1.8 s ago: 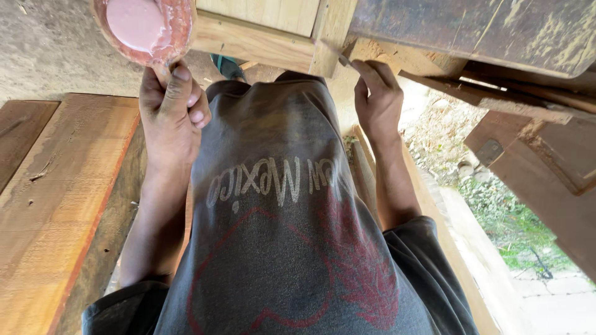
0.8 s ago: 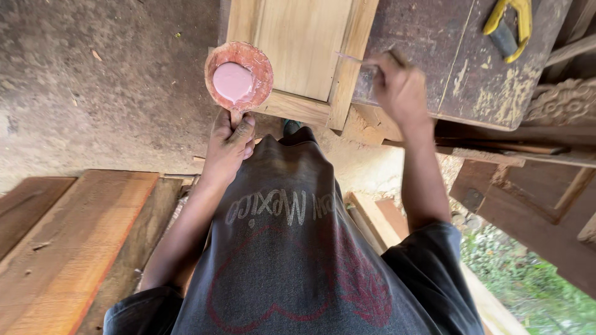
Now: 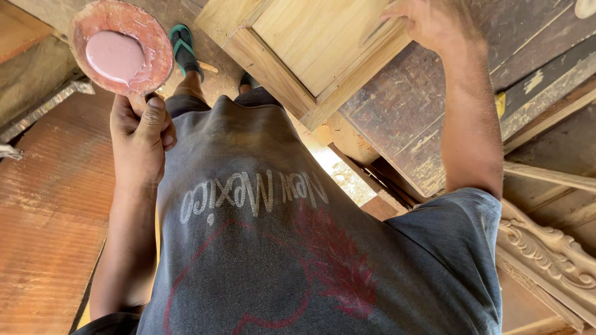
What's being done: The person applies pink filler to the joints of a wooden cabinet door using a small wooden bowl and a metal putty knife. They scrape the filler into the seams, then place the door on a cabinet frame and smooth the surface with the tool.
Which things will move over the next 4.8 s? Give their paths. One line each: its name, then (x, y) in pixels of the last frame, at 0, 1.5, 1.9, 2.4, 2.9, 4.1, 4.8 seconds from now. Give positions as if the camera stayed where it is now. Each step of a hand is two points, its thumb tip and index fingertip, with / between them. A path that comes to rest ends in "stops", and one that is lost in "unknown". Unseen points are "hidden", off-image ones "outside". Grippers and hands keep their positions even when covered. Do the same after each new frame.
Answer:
small wooden bowl with handle, holding pink filler: (121, 50) (203, 31) (197, 0) outside outside outside outside
metal putty knife: (377, 30) (342, 41) (358, 59) (369, 57) (239, 77) (257, 118) (241, 98)
left hand: (157, 96)/(150, 96) (219, 83)/(215, 79) (210, 60)/(208, 56) outside outside outside outside
right hand: (409, 18)/(388, 17) (351, 61)/(357, 43) (355, 76)/(361, 64) (355, 65)/(356, 65) (216, 51)/(222, 64) (246, 134)/(262, 126) (225, 114)/(244, 108)

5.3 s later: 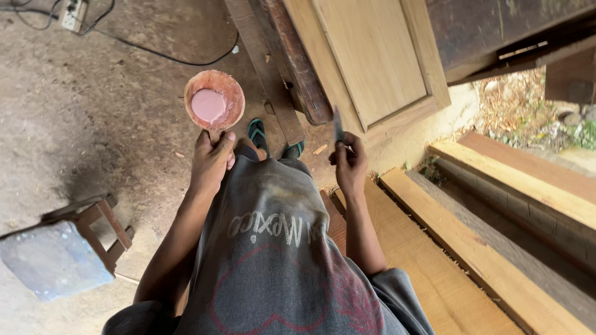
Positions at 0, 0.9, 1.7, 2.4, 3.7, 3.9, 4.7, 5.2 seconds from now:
small wooden bowl with handle, holding pink filler: (214, 100) (53, 7) outside outside outside outside outside outside
metal putty knife: (338, 128) (230, 51) outside outside outside outside outside outside
left hand: (231, 136)/(226, 136) (83, 48)/(63, 60) outside outside outside outside outside outside
right hand: (340, 145)/(339, 138) (229, 70)/(232, 65) outside outside outside outside outside outside

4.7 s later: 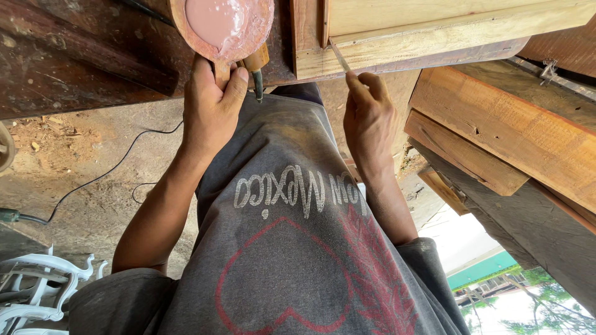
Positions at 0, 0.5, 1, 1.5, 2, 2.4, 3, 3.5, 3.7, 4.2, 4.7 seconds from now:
small wooden bowl with handle, holding pink filler: (223, 20) (217, 21) (213, 20) (214, 18) (216, 17) (214, 21) (214, 20) (217, 23) (217, 24) (211, 29) (222, 46)
metal putty knife: (341, 59) (341, 61) (344, 55) (340, 58) (344, 59) (341, 54) (336, 64) (325, 77) (340, 66) (335, 65) (336, 76)
left hand: (244, 69)/(231, 56) (239, 69)/(227, 57) (235, 69)/(224, 58) (235, 67)/(224, 59) (239, 67)/(226, 58) (237, 68)/(225, 59) (236, 70)/(223, 60) (239, 72)/(228, 68) (240, 74)/(229, 68) (238, 84)/(227, 82) (246, 94)/(235, 95)
right hand: (352, 87)/(349, 73) (356, 85)/(350, 75) (365, 82)/(355, 68) (356, 86)/(349, 74) (354, 89)/(349, 77) (360, 76)/(352, 69) (345, 95)/(340, 82) (339, 104)/(337, 91) (352, 99)/(350, 85) (349, 93)/(348, 80) (347, 103)/(345, 89)

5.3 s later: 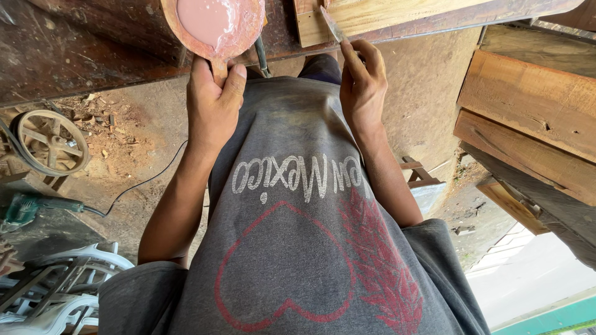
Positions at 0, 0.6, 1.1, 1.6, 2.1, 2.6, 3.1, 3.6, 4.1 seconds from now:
small wooden bowl with handle, holding pink filler: (212, 20) (215, 1) outside outside outside outside (399, 1) outside (379, 0)
metal putty knife: (332, 26) (328, 27) outside (479, 29) (442, 36) (503, 60) (579, 47) (481, 106) (422, 100)
light wooden panel cabinet door: (372, 13) (372, 13) (372, 13) outside outside outside outside (424, 89) (424, 89)
left hand: (241, 66)/(232, 66) (242, 64)/(231, 67) (263, 42)/(254, 46) outside outside outside (394, 42)/(373, 46) (384, 45)/(375, 34) (373, 56)/(369, 52)
right hand: (349, 60)/(343, 40) (338, 63)/(335, 43) outside (455, 34)/(452, 32) (425, 39)/(421, 34) (487, 51)/(480, 53) (561, 42)/(558, 41) (481, 126)/(491, 108) (427, 123)/(428, 109)

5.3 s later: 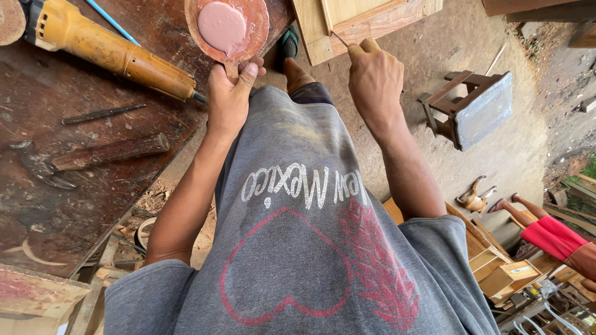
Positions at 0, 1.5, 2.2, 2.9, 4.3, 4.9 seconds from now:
small wooden bowl with handle, holding pink filler: (226, 24) (239, 45) (234, 43) (229, 47) (235, 48) (267, 49)
metal putty knife: (341, 40) (356, 39) (345, 43) (345, 48) (349, 38) (308, 49)
left hand: (254, 64)/(257, 60) (264, 77)/(262, 89) (259, 73)/(259, 83) (254, 75)/(256, 87) (260, 75)/(258, 88) (281, 75)/(281, 86)
right hand: (362, 55)/(356, 58) (376, 51)/(366, 43) (364, 53)/(355, 46) (365, 60)/(354, 49) (375, 46)/(361, 39) (332, 71)/(326, 62)

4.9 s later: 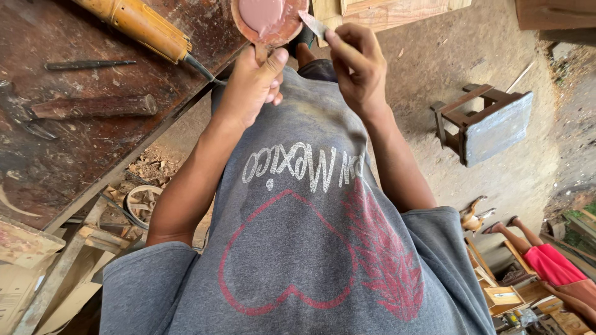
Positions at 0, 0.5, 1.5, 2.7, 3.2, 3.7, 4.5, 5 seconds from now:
small wooden bowl with handle, holding pink filler: (269, 17) (225, 17) (234, 17) (236, 18) (233, 21) (234, 21) (235, 18) outside
metal putty knife: (316, 26) (368, 29) (370, 22) (366, 23) (355, 32) (358, 27) (355, 24) (348, 33)
left hand: (281, 49)/(280, 62) (243, 27)/(243, 43) (254, 37)/(254, 48) (257, 37)/(258, 46) (254, 41)/(257, 49) (254, 42)/(254, 54) (256, 42)/(255, 56) (268, 37)/(266, 52)
right hand: (339, 56)/(332, 43) (390, 44)/(376, 34) (391, 36)/(378, 25) (387, 49)/(377, 29) (378, 58)/(366, 39) (382, 50)/(369, 31) (374, 45)/(366, 32) (359, 53)/(356, 33)

